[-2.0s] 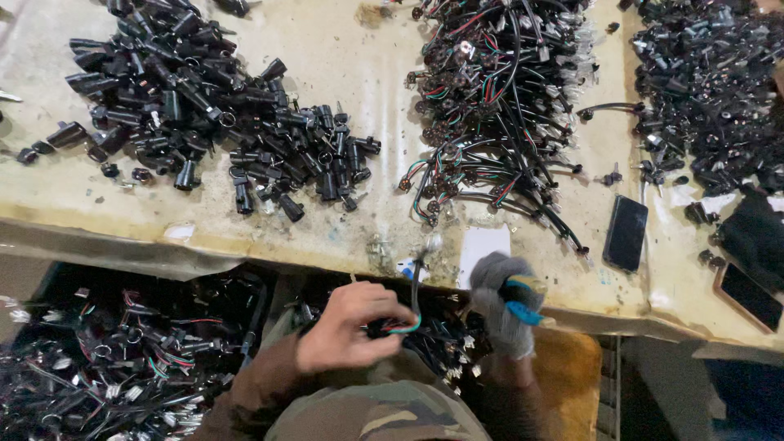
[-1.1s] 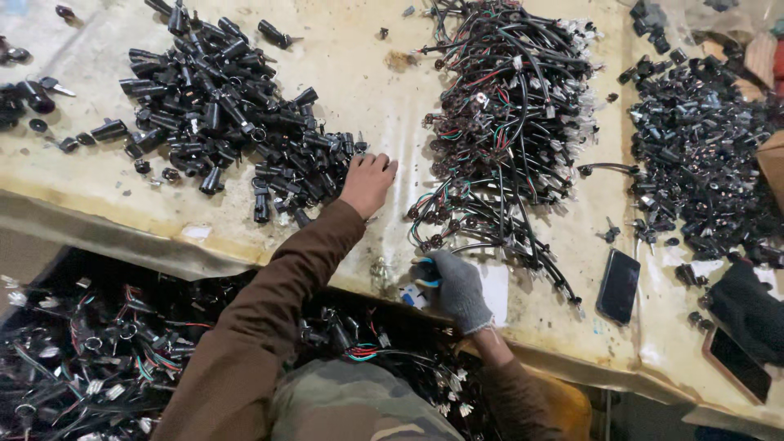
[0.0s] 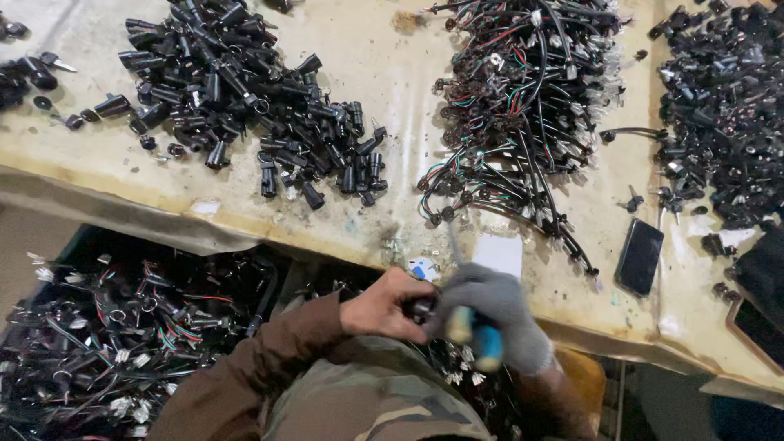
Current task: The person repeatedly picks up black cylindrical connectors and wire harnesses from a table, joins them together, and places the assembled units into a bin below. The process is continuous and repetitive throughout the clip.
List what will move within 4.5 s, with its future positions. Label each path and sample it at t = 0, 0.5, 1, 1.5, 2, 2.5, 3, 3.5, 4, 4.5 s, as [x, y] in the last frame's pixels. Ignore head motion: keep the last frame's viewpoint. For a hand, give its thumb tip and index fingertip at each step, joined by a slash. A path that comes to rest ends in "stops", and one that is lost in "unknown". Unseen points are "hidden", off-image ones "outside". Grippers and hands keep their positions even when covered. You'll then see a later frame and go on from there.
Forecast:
blue-handled pliers: [473, 333] [482, 291] [454, 315] [597, 382] [588, 379] [462, 209] [431, 251] [428, 248] [436, 323] [524, 339]
black cylindrical connector: [419, 309] [394, 296] [392, 318] [383, 295] [357, 282] [355, 311] [361, 288] [374, 287] [395, 319] [418, 348]
wire harness with white plug: [454, 249] [429, 247] [419, 274] [539, 291] hidden hidden hidden hidden hidden hidden
wire harness with white plug: hidden hidden hidden hidden hidden hidden [491, 238] [490, 235] [366, 254] [437, 322]
left hand: [432, 329]/[430, 313] [413, 310]/[414, 289] [416, 330]/[414, 313] [408, 305]/[397, 297] [379, 285]/[373, 284] [376, 316]/[368, 306] [390, 306]/[383, 292] [397, 300]/[401, 288] [411, 349]/[417, 327] [424, 361]/[425, 338]
right hand: [447, 334]/[453, 314] [442, 299]/[454, 281] [419, 318]/[426, 297] [558, 334]/[561, 340] [543, 329]/[556, 325] [453, 210]/[457, 198] [419, 255]/[426, 240] [426, 256]/[436, 238] [413, 329]/[417, 313] [536, 368]/[504, 348]

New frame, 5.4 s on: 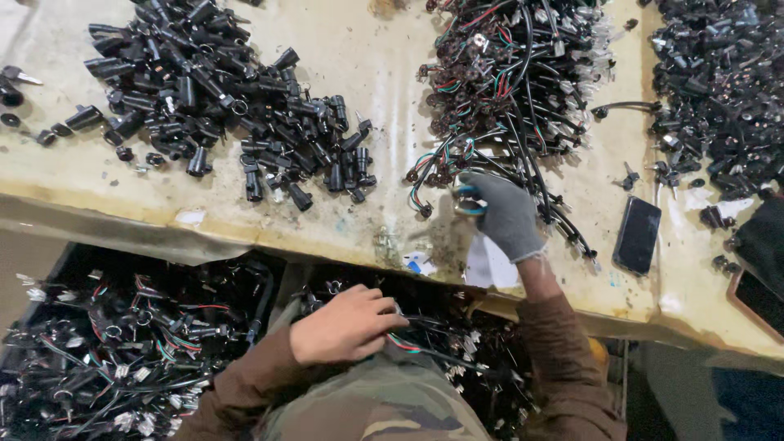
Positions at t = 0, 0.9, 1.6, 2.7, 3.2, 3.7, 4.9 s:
blue-handled pliers: [468, 200] [430, 236] [451, 318] [500, 263] [598, 154] [407, 237] [450, 270]
black cylindrical connector: hidden [392, 198] [407, 311] [387, 319] hidden hidden hidden
wire harness with white plug: hidden [485, 204] [428, 244] [415, 263] [406, 321] hidden hidden
black cylindrical connector: hidden hidden [333, 179] [333, 179] [333, 179] [335, 194] [384, 263]
wire harness with white plug: hidden hidden hidden hidden hidden [428, 180] [447, 206]
left hand: [380, 347]/[403, 328] [400, 211]/[390, 190] [418, 334]/[431, 306] [402, 332]/[407, 311] [371, 260]/[362, 239] [345, 200]/[332, 183] [391, 266]/[399, 268]
right hand: [466, 202]/[466, 185] [431, 256]/[435, 228] [436, 320]/[437, 302] [467, 257]/[468, 261] [586, 129]/[598, 133] [399, 241]/[403, 223] [429, 260]/[434, 252]

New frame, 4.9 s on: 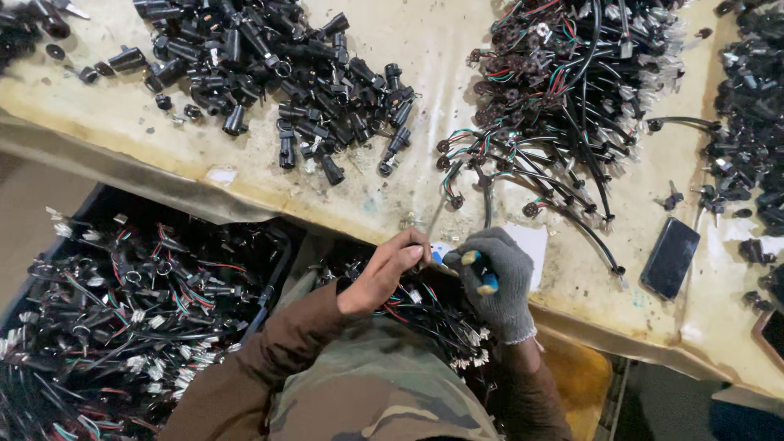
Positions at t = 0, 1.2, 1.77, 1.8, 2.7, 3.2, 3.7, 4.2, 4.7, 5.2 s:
blue-handled pliers: [480, 272] [546, 308] [556, 314] [554, 311] [478, 192] [461, 216] [479, 217] [490, 304] [541, 295] [538, 302]
black cylindrical connector: [414, 255] [422, 303] [434, 343] [435, 344] [373, 296] hidden hidden hidden hidden hidden
wire harness with white plug: [488, 206] [464, 243] [465, 261] [466, 257] [425, 315] hidden hidden hidden hidden hidden
black cylindrical connector: [397, 143] [397, 143] [397, 143] [397, 143] [397, 143] [395, 114] [408, 205] [431, 299] [434, 290] [448, 312]
wire harness with white plug: hidden hidden hidden hidden hidden [519, 198] [546, 202] [462, 217] [407, 239] [432, 261]
left hand: [420, 258]/[426, 261] [433, 314]/[431, 295] [449, 359]/[452, 326] [449, 359]/[452, 327] [368, 323]/[398, 293] [414, 134]/[408, 125] [415, 223]/[419, 201] [442, 321]/[450, 292] [442, 300]/[442, 278] [458, 334]/[461, 307]
right hand: [459, 258]/[467, 251] [546, 320]/[522, 300] [572, 338]/[529, 336] [570, 338]/[527, 335] [486, 188]/[479, 177] [447, 220]/[464, 208] [465, 223]/[483, 216] [458, 293]/[462, 289] [542, 306]/[523, 284] [546, 315]/[508, 312]

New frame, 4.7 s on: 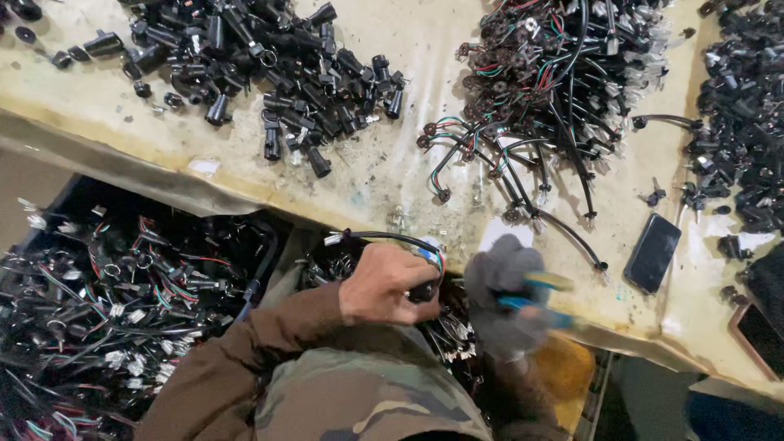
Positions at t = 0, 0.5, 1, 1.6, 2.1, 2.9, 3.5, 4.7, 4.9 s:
blue-handled pliers: [529, 298] [526, 305] [475, 172] [423, 217] [429, 212] [464, 274] [491, 297] [500, 222] [468, 217]
black cylindrical connector: [421, 290] [435, 313] [374, 285] hidden hidden hidden hidden hidden hidden
wire harness with white plug: [398, 239] [422, 262] [416, 313] hidden hidden hidden hidden hidden hidden
black cylindrical connector: [393, 102] [393, 102] [393, 102] [402, 105] [399, 208] [420, 271] [413, 288] hidden hidden
wire harness with white plug: hidden hidden hidden [457, 170] [470, 173] [458, 214] [446, 232] [414, 295] hidden
black cylindrical connector: hidden hidden hidden hidden [383, 69] [383, 69] [383, 69] [383, 69] [383, 47]
left hand: [432, 301]/[432, 279] [447, 335]/[451, 309] [365, 328]/[387, 299] [408, 134]/[407, 114] [432, 232]/[408, 195] [426, 292]/[424, 264] [418, 303]/[414, 288] [420, 209]/[424, 193] [418, 60]/[400, 33]
right hand: [529, 309]/[512, 286] [534, 318]/[497, 314] [473, 165]/[472, 152] [420, 229]/[422, 206] [425, 221]/[433, 211] [435, 259]/[447, 250] [441, 292]/[456, 283] [483, 219]/[493, 205] [454, 224]/[469, 209]

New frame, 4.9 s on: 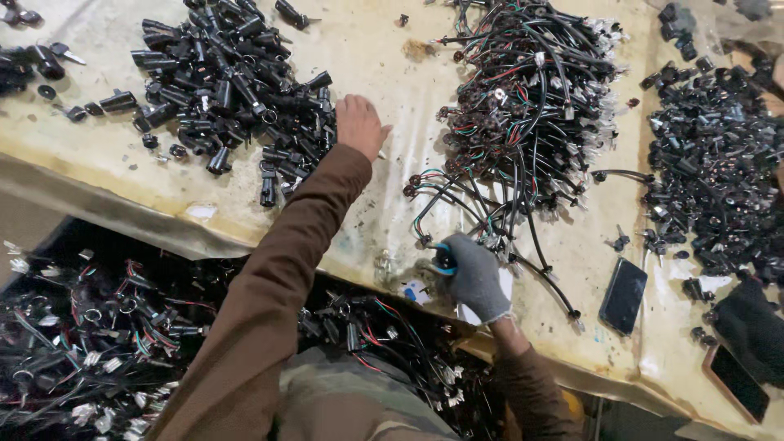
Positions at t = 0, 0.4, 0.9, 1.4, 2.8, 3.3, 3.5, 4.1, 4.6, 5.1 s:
blue-handled pliers: [442, 260] [435, 262] [534, 244] [440, 340] [473, 262] [390, 253] [398, 258] [421, 272] [446, 334] [512, 348]
black cylindrical connector: [360, 113] [396, 191] [382, 294] [397, 342] [321, 374] hidden hidden hidden hidden hidden
wire harness with white plug: hidden hidden [516, 219] [398, 262] [394, 385] hidden hidden hidden hidden hidden
black cylindrical connector: hidden hidden hidden hidden hidden hidden [339, 174] [396, 256] [401, 339] [412, 377]
wire harness with white plug: hidden hidden hidden hidden hidden [453, 233] [452, 239] [474, 246] [395, 262] [406, 296]
left hand: [392, 120]/[375, 98] [397, 204]/[392, 173] [407, 317]/[390, 282] [399, 367]/[400, 347] [328, 406]/[349, 410] [354, 223]/[359, 203] [356, 188]/[357, 176] [411, 276]/[402, 252] [403, 363]/[405, 336] [424, 396]/[430, 366]
right hand: [430, 267]/[444, 252] [437, 283]/[444, 250] [516, 229]/[514, 232] [405, 344]/[410, 328] [434, 265]/[455, 264] [389, 253]/[396, 239] [388, 267]/[398, 255] [413, 278]/[420, 263] [411, 344]/[411, 330] [513, 372]/[483, 370]

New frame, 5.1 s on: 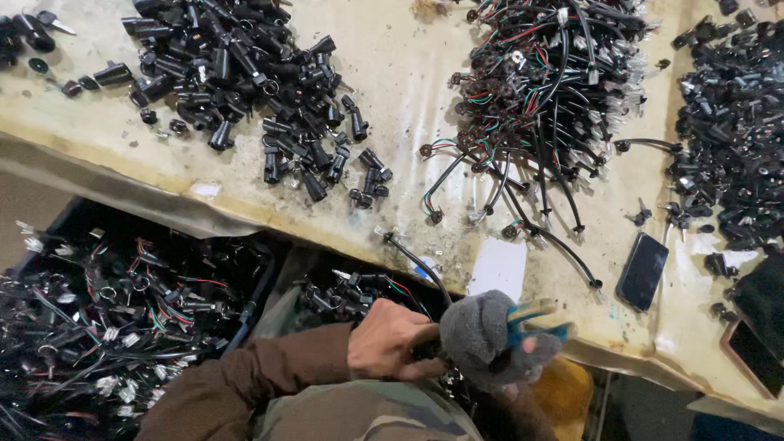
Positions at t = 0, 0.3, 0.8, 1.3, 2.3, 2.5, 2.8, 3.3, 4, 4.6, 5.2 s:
blue-handled pliers: [534, 322] [531, 334] [451, 289] [531, 326] [410, 238] [419, 238] [410, 247] [470, 271] [528, 317] [513, 320] [481, 199]
black cylindrical connector: [426, 348] [420, 343] [410, 301] [420, 339] hidden hidden hidden hidden hidden hidden hidden
wire harness with white plug: [423, 267] [418, 265] [399, 235] [418, 259] hidden hidden hidden hidden hidden hidden hidden
black cylindrical connector: hidden hidden [366, 180] [366, 180] [360, 170] [359, 168] [390, 214] [399, 262] [412, 321] [428, 334] [367, 309]
wire harness with white plug: hidden hidden hidden hidden [462, 206] [467, 211] [465, 210] [476, 217] [442, 261] [465, 261] [407, 330]
left hand: [439, 367]/[445, 338] [435, 358]/[440, 334] [427, 315]/[409, 299] [433, 365]/[439, 333] [374, 210]/[370, 187] [388, 185]/[373, 161] [399, 229]/[386, 202] [420, 285]/[417, 264] [421, 327]/[417, 309] [442, 353]/[437, 330] [360, 337]/[389, 297]
right hand: [536, 346]/[502, 344] [509, 344]/[487, 345] [425, 288]/[431, 282] [528, 335]/[493, 347] [403, 231]/[412, 219] [404, 245]/[412, 227] [406, 260]/[411, 234] [437, 263]/[448, 252] [533, 335]/[507, 312] [505, 327]/[482, 330] [458, 194]/[476, 184]

